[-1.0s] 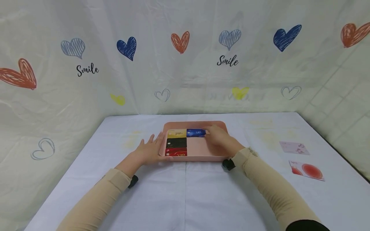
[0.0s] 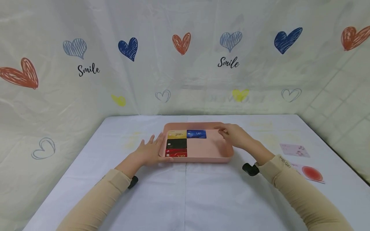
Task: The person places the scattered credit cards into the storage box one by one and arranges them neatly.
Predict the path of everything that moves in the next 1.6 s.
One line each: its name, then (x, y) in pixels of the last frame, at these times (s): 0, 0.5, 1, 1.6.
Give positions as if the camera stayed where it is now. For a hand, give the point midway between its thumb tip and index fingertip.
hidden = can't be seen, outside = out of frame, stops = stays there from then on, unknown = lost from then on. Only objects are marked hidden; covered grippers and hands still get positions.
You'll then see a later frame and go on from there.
right hand: (222, 131) (236, 130) (252, 127) (273, 128)

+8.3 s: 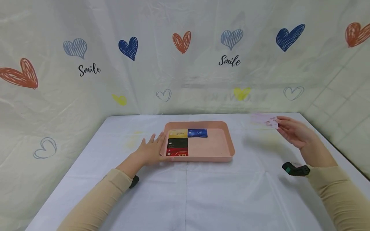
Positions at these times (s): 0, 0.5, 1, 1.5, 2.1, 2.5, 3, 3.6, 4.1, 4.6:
pale lilac floral card: hidden (251, 122) (237, 122) (225, 125) (212, 128) (204, 130) (200, 133) (199, 140) stops

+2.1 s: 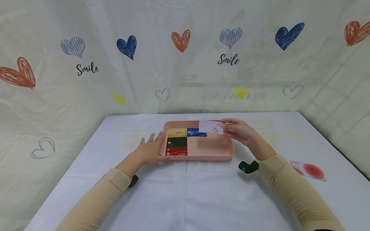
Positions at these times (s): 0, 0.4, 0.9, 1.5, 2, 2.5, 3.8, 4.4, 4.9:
pale lilac floral card: (211, 127) (203, 129) (199, 132) (198, 139) (198, 140) stops
right hand: (226, 124) (217, 126) (212, 130) (210, 134) (210, 135) (208, 140) (208, 143) (209, 142) (212, 136)

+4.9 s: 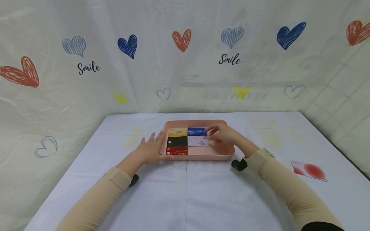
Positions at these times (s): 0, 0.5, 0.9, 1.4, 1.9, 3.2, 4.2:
right hand: (213, 135) (222, 134) (237, 134) (254, 139) (277, 146) (319, 168) unknown

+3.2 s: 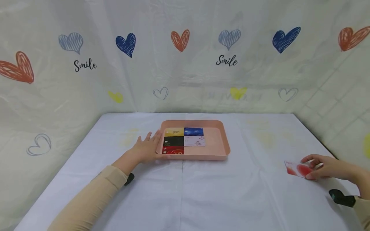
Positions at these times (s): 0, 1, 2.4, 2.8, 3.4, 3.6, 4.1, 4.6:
white card with red circles: (300, 169) hidden (303, 168) (299, 162) (294, 151) (289, 142) (277, 137) (260, 134)

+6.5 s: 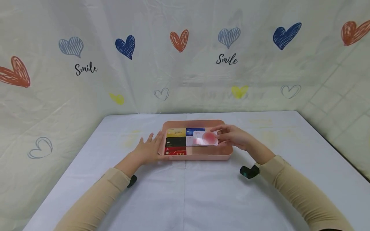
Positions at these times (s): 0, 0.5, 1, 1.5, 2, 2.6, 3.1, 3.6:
white card with red circles: (206, 138) (199, 143) (199, 148) (198, 149) (198, 149) (199, 150) (198, 150) hidden
right hand: (218, 135) (212, 140) (210, 144) (209, 148) stops

